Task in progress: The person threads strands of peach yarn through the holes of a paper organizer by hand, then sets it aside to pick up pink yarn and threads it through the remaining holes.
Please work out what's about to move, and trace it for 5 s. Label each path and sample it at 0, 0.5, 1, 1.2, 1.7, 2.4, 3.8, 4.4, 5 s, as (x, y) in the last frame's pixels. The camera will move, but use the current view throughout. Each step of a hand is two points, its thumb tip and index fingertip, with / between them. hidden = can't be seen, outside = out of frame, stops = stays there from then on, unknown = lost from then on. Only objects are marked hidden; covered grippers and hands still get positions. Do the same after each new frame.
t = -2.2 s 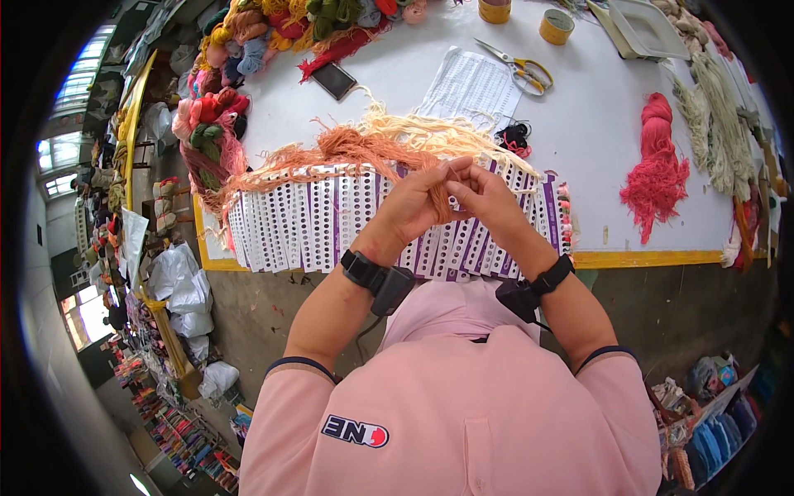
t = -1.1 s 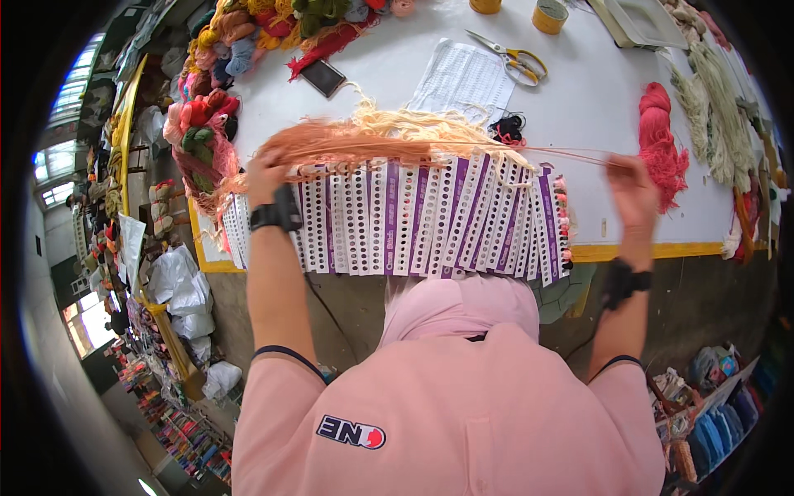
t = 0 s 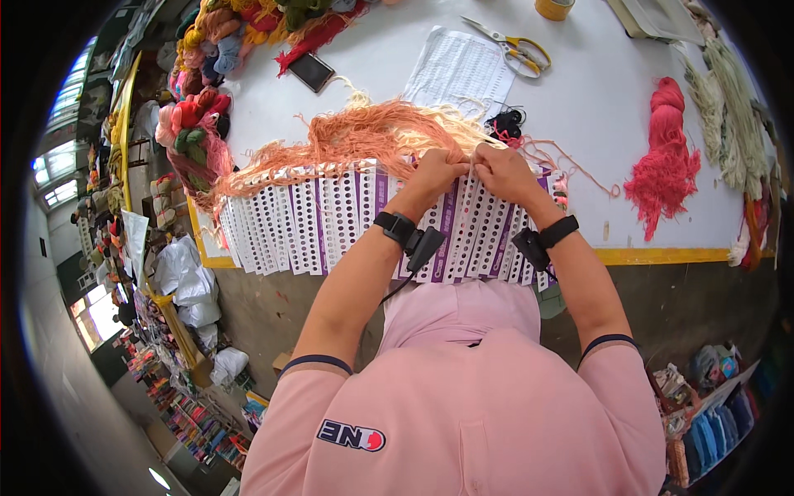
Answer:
peach yarn bundle: (370, 130) (370, 131) (365, 142) (338, 140) (356, 153) (371, 162) (357, 161) stops
left hand: (469, 166)/(470, 172) (462, 162)/(462, 168) (470, 190)/(469, 189) (307, 130)/(313, 121) (403, 157)/(420, 163) (453, 175)/(485, 180) (453, 193)/(463, 169) (461, 194)/(465, 169) (465, 204)/(469, 180)
right hand: (478, 163)/(482, 161) (480, 162)/(475, 159) (476, 172)/(467, 168) (480, 173)/(478, 176) (539, 235)/(547, 206) (470, 204)/(466, 207) (479, 193)/(473, 200) (476, 194)/(472, 202) (476, 190)/(474, 190)

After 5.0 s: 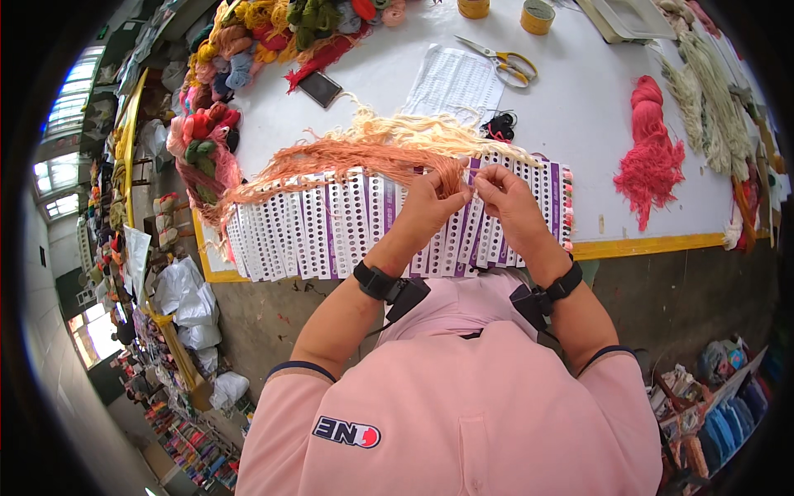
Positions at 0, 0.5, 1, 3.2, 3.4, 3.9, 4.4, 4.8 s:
peach yarn bundle: (370, 157) (346, 157) (337, 146) (385, 142) (352, 148) (365, 143) (387, 148) (384, 146)
left hand: (469, 195)/(471, 175) (270, 150)/(281, 132) (362, 133)/(366, 137) (478, 174)/(479, 172) (327, 123)/(335, 117) (453, 157)/(471, 159) (465, 159)/(488, 165) (474, 176)/(477, 162)
right hand: (479, 180)/(477, 182) (572, 185)/(565, 187) (642, 184)/(640, 179) (499, 174)/(491, 173) (502, 177)/(496, 177) (490, 186)/(487, 180) (484, 185)/(479, 190) (488, 183)/(480, 189)

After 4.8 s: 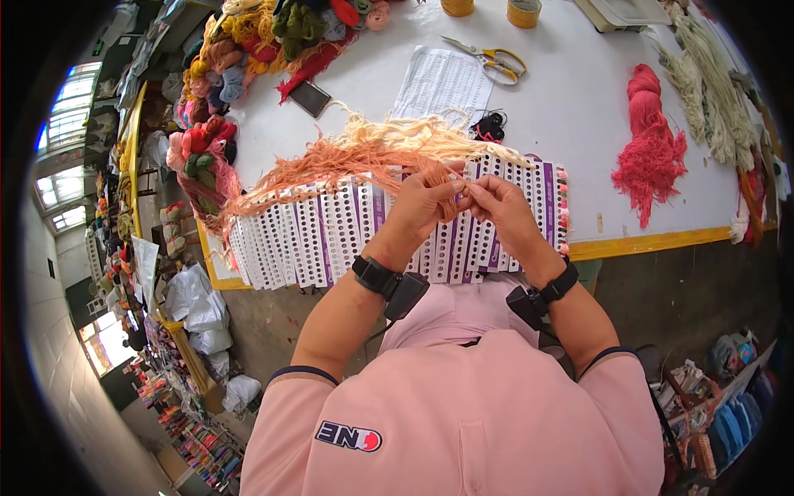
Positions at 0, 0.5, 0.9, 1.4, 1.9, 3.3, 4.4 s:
peach yarn bundle: (366, 156) (360, 159) (359, 146) (396, 140) (394, 139) (376, 152) (370, 151)
left hand: (459, 181)/(463, 167) (328, 142)/(331, 134) (323, 132)/(331, 133) (482, 168)/(480, 173) (481, 168)/(479, 174) (451, 159)/(471, 160) (317, 137)/(327, 123)
right hand: (473, 188)/(466, 194) (581, 172)/(579, 174) (655, 197)/(651, 197) (494, 166)/(495, 169) (496, 162)/(492, 157) (461, 183)/(460, 180) (599, 180)/(593, 176)

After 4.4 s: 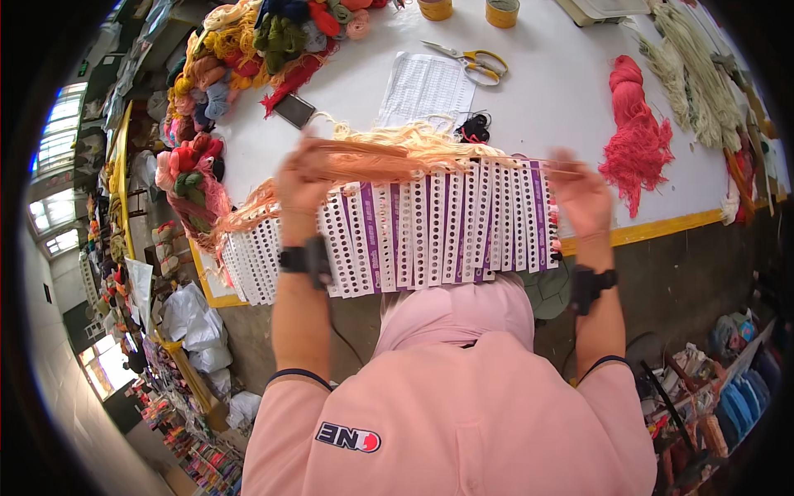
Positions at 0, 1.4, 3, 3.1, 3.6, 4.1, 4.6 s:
peach yarn bundle: (354, 161) (388, 162) (333, 164) (333, 164) (371, 149) (362, 156) (358, 158)
left hand: (299, 151)/(308, 137) (484, 170)/(483, 174) (230, 139)/(238, 132) (244, 135)/(253, 127) (436, 152)/(461, 148) (419, 157)/(446, 151) (426, 168)/(436, 148)
right hand: (586, 172)/(579, 169) (496, 162)/(494, 155) (501, 172)/(498, 166) (504, 174)/(501, 165) (449, 178)/(447, 179) (449, 192)/(443, 190) (449, 194)/(446, 197)

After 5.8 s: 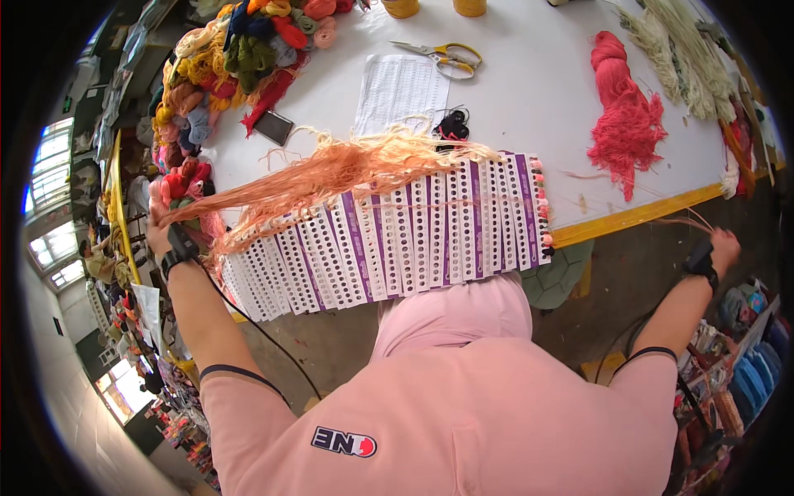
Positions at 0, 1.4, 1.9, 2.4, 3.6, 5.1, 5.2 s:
peach yarn bundle: (304, 180) (390, 149) (392, 143) (359, 160) (362, 165) stops
left hand: (175, 205)/(174, 197) (470, 170)/(472, 173) (355, 147)/(361, 133) (419, 159)/(437, 156) (419, 168)/(442, 165) (448, 187)/(433, 150) (446, 187)/(433, 151)
right hand: (711, 212)/(710, 211) (491, 174)/(496, 178) (495, 176)/(497, 183) (485, 185)/(485, 179) (448, 189)/(445, 190) (466, 188)/(461, 195) (468, 187)/(463, 193)

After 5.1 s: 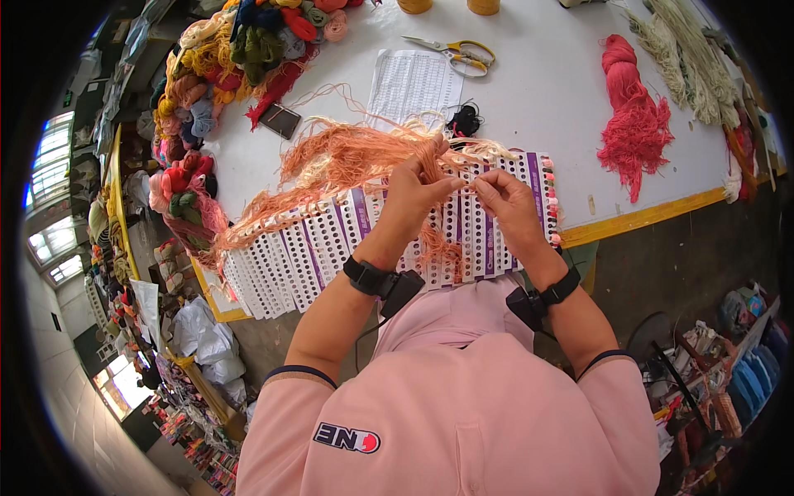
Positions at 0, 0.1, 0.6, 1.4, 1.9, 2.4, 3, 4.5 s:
peach yarn bundle: (370, 153) (371, 153) (384, 160) (382, 146) (394, 145) (394, 145) (387, 145) (385, 147)
left hand: (461, 183)/(442, 142) (459, 183)/(442, 144) (377, 180)/(383, 167) (459, 152)/(467, 155) (487, 167)/(490, 167) (492, 162)/(490, 162) (483, 164)/(478, 166) (486, 165)/(486, 152)
right hand: (479, 184)/(473, 191) (481, 183)/(476, 189) (558, 189)/(554, 196) (540, 162)/(538, 164) (505, 164)/(506, 167) (505, 161)/(505, 160) (506, 161)/(506, 163) (509, 167)/(504, 159)

